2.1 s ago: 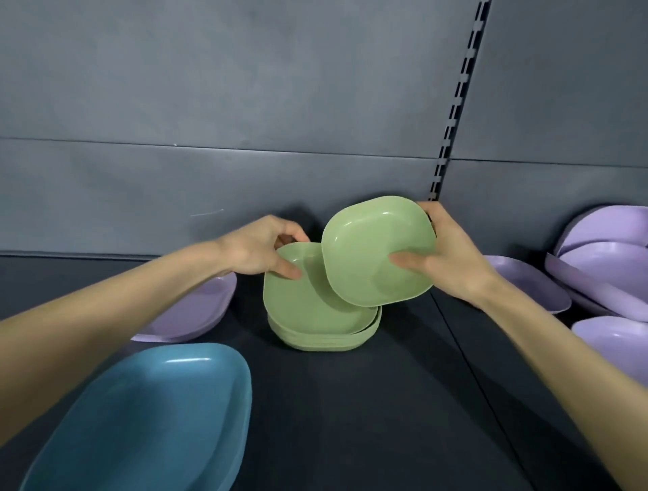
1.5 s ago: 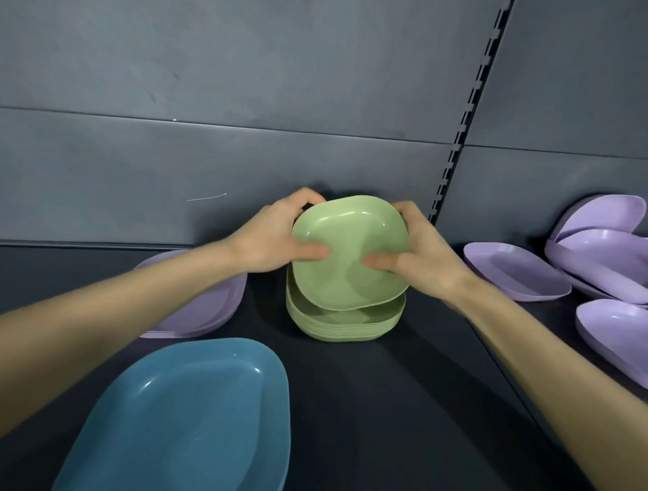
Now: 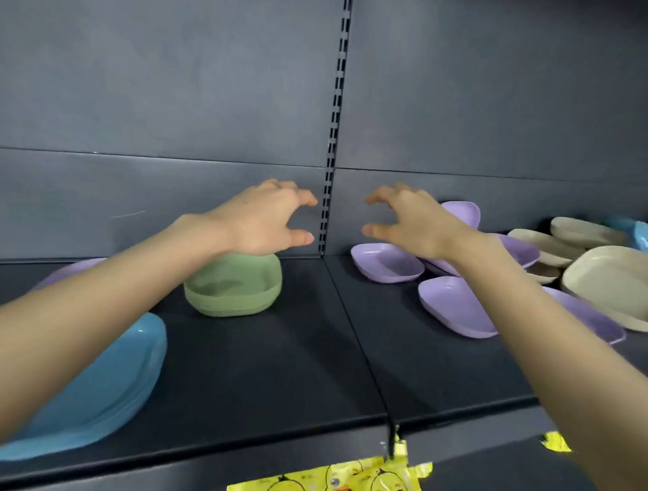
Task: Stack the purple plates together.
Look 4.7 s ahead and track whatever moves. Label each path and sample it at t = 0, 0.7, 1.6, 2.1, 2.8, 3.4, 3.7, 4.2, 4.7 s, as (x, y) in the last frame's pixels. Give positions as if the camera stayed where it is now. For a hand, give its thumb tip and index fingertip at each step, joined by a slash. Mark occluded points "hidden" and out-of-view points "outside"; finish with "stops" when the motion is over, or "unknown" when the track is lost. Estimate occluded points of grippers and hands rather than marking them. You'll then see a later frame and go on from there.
purple square plate: (584, 314) (584, 314) (565, 309) (608, 288) (380, 332) (159, 209) (132, 214) (117, 228) (64, 256)
purple square plate: hidden hidden (594, 352) (641, 344) (280, 414) (31, 247) (47, 242) (81, 281) (79, 314)
left hand: (316, 232)/(320, 194) (545, 316)/(528, 285) (523, 271)/(518, 278) (583, 280)/(564, 257) (217, 377)/(195, 327) (21, 240)/outside (42, 244)/(34, 190) (77, 284)/(89, 252) (77, 254)/(76, 219)
right hand: (363, 222)/(364, 194) (583, 301)/(559, 274) (555, 281)/(554, 275) (567, 256)/(573, 257) (376, 298)/(386, 274) (203, 205)/(205, 173) (173, 212)/(172, 178) (165, 224)/(161, 196) (112, 252)/(115, 227)

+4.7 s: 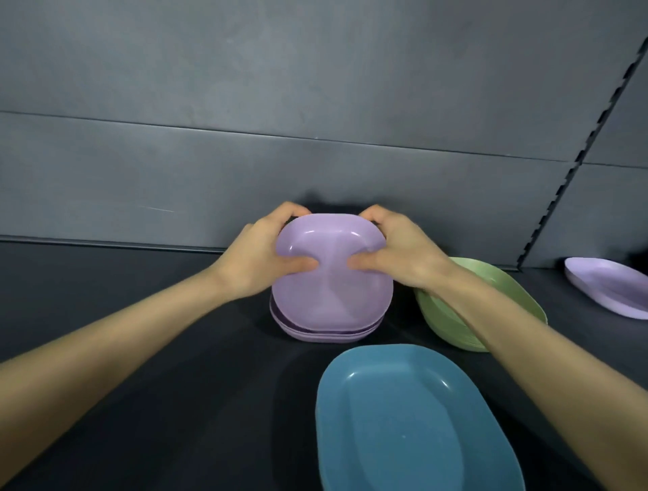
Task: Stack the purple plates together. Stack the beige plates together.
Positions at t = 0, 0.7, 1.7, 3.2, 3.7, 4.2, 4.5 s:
purple square plate: (332, 271) (327, 295) (349, 305) stops
left hand: (320, 262)/(313, 220) (313, 292)/(303, 261) outside outside outside outside outside
right hand: (348, 260)/(350, 231) (343, 292)/(340, 256) outside outside outside outside outside

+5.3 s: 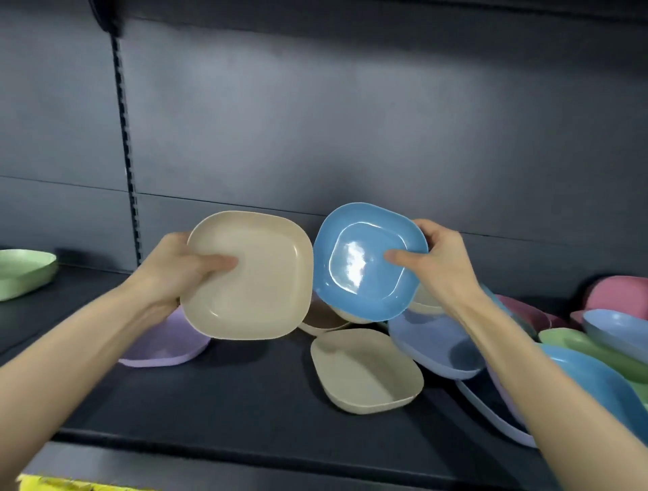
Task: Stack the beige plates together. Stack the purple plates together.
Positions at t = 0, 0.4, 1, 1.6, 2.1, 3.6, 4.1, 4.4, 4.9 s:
beige square plate: (248, 275) outside outside (3, 308) (13, 335) (35, 333) stops
blue square plate: (370, 261) (126, 285) outside (72, 269) (73, 272) outside outside outside outside
left hand: (238, 261)/(238, 252) outside outside outside/(17, 262) outside/(33, 267) outside outside outside outside
right hand: (386, 251)/(389, 230) (164, 261)/(165, 243) outside (84, 261)/(90, 236) (78, 264)/(88, 239) outside outside outside outside

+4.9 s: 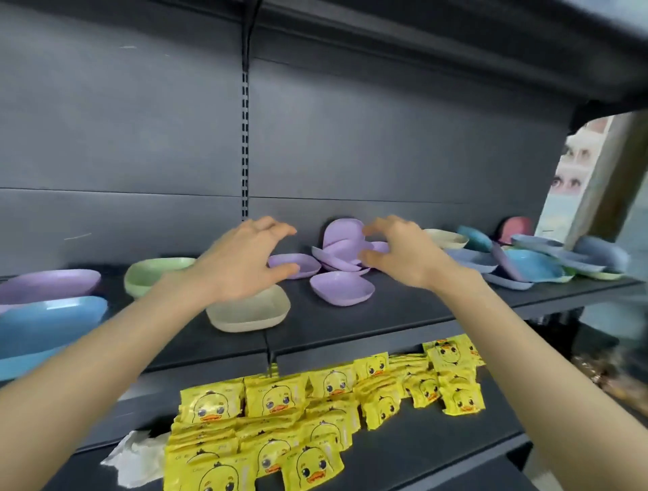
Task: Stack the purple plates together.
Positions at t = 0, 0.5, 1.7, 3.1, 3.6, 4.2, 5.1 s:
purple square plate: (347, 251) hidden (348, 250) (351, 231) (372, 234) (311, 269) outside
purple square plate: (377, 253) (377, 253) (377, 253) (387, 234) (403, 232) (365, 255) (104, 232)
left hand: (303, 261)/(300, 222) (422, 285)/(414, 255) (350, 251)/(331, 243) (340, 212)/(336, 213) (353, 232)/(360, 220) (282, 266)/(271, 239) outside
right hand: (360, 248)/(362, 230) (466, 273)/(460, 256) (368, 251)/(361, 236) (383, 230)/(379, 222) (402, 224)/(401, 213) (371, 250)/(370, 227) (127, 235)/(140, 208)

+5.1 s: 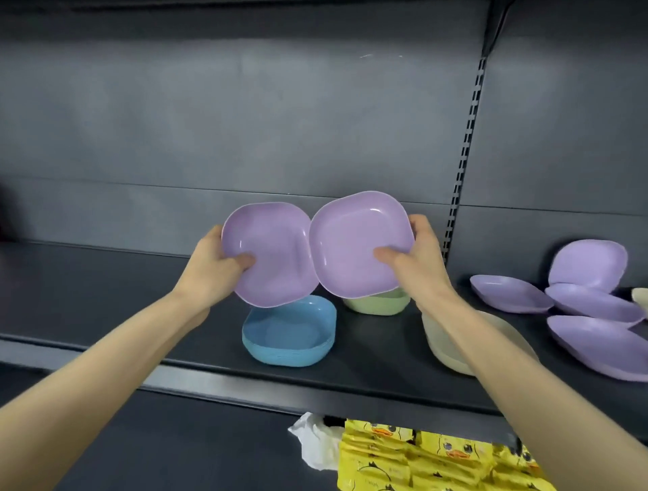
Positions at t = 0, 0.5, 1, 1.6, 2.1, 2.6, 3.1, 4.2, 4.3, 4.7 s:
purple square plate: (270, 254) (270, 254) (289, 283) (287, 299) hidden hidden hidden hidden hidden hidden
purple square plate: (361, 244) (317, 239) (313, 244) (287, 257) (281, 274) (284, 281) stops
left hand: (251, 256)/(252, 229) (261, 256)/(262, 221) (277, 285)/(281, 259) (282, 259)/(284, 234) (274, 282)/(283, 264) (279, 270)/(286, 244) (353, 235)/(361, 204) (612, 322)/(603, 294) (603, 324)/(592, 301) (599, 308)/(578, 289)
right hand: (379, 248)/(393, 220) (334, 241)/(338, 213) (333, 248)/(333, 219) (301, 265)/(315, 244) (294, 284)/(301, 262) (304, 264)/(310, 243) (400, 228)/(405, 206) outside outside (631, 300)/(619, 283)

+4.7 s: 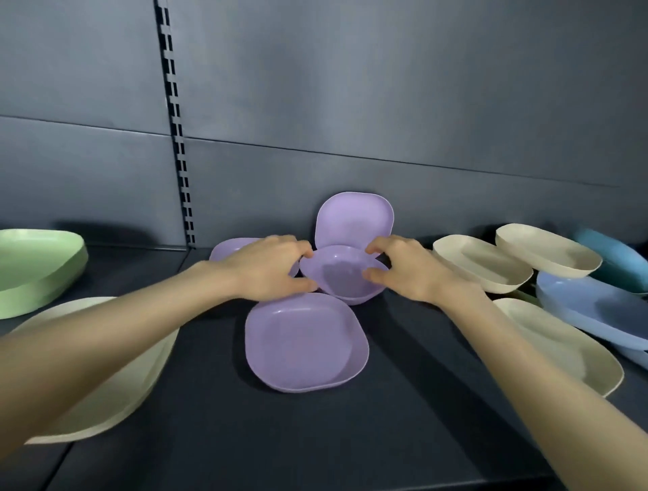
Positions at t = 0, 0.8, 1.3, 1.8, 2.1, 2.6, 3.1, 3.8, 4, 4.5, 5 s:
purple square plate: (343, 270) (349, 269) (366, 231) (265, 239) (37, 244) outside outside outside outside outside outside
purple square plate: (349, 299) (356, 292) (360, 288) (192, 273) outside outside outside outside outside outside hidden
left hand: (319, 281)/(315, 256) (313, 249)/(309, 246) (335, 195)/(328, 202) (200, 238)/(194, 211) outside outside outside outside outside outside outside
right hand: (363, 267)/(366, 245) (381, 259)/(376, 250) (404, 210)/(402, 217) (297, 216)/(305, 193) (111, 231)/(120, 224) outside outside outside outside outside outside

